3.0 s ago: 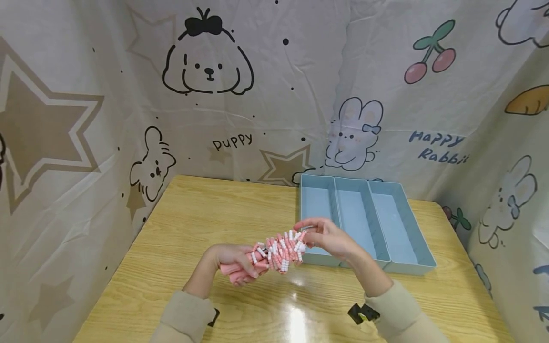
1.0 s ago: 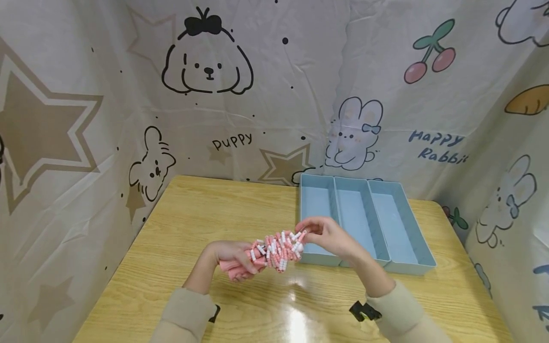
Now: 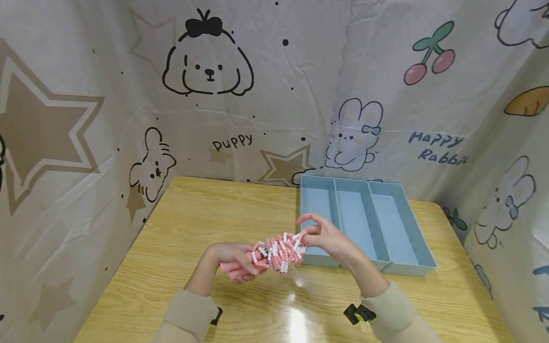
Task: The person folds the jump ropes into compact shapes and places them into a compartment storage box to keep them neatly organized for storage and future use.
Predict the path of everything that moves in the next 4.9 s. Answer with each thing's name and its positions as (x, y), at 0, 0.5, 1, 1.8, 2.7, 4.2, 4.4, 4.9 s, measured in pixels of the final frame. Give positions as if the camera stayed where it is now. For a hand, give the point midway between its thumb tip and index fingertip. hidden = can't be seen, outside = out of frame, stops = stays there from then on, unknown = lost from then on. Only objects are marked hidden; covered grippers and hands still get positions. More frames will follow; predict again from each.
pink and white beaded jump rope: (268, 255) (266, 256) (267, 254) (269, 253) (269, 245) (274, 250) (274, 248) (278, 244)
left hand: (259, 270) (259, 270) (259, 269) (261, 268) (264, 260) (267, 264) (268, 264) (275, 260)
right hand: (297, 230) (298, 237) (297, 242) (301, 235) (298, 226) (307, 224) (306, 223) (312, 215)

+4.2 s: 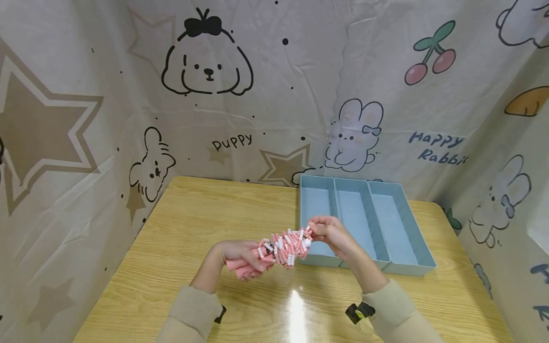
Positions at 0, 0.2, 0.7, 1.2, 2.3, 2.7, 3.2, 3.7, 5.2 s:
pink and white beaded jump rope: (274, 251) (273, 249) (278, 245) (286, 232) (307, 218) (314, 217) (318, 216) (319, 219) (317, 224)
left hand: (266, 265) (267, 265) (274, 261) (288, 247) (312, 229) (319, 228) (323, 227) (326, 228) (320, 232)
right hand: (306, 225) (306, 224) (311, 216) (327, 214) (338, 222) (337, 227) stops

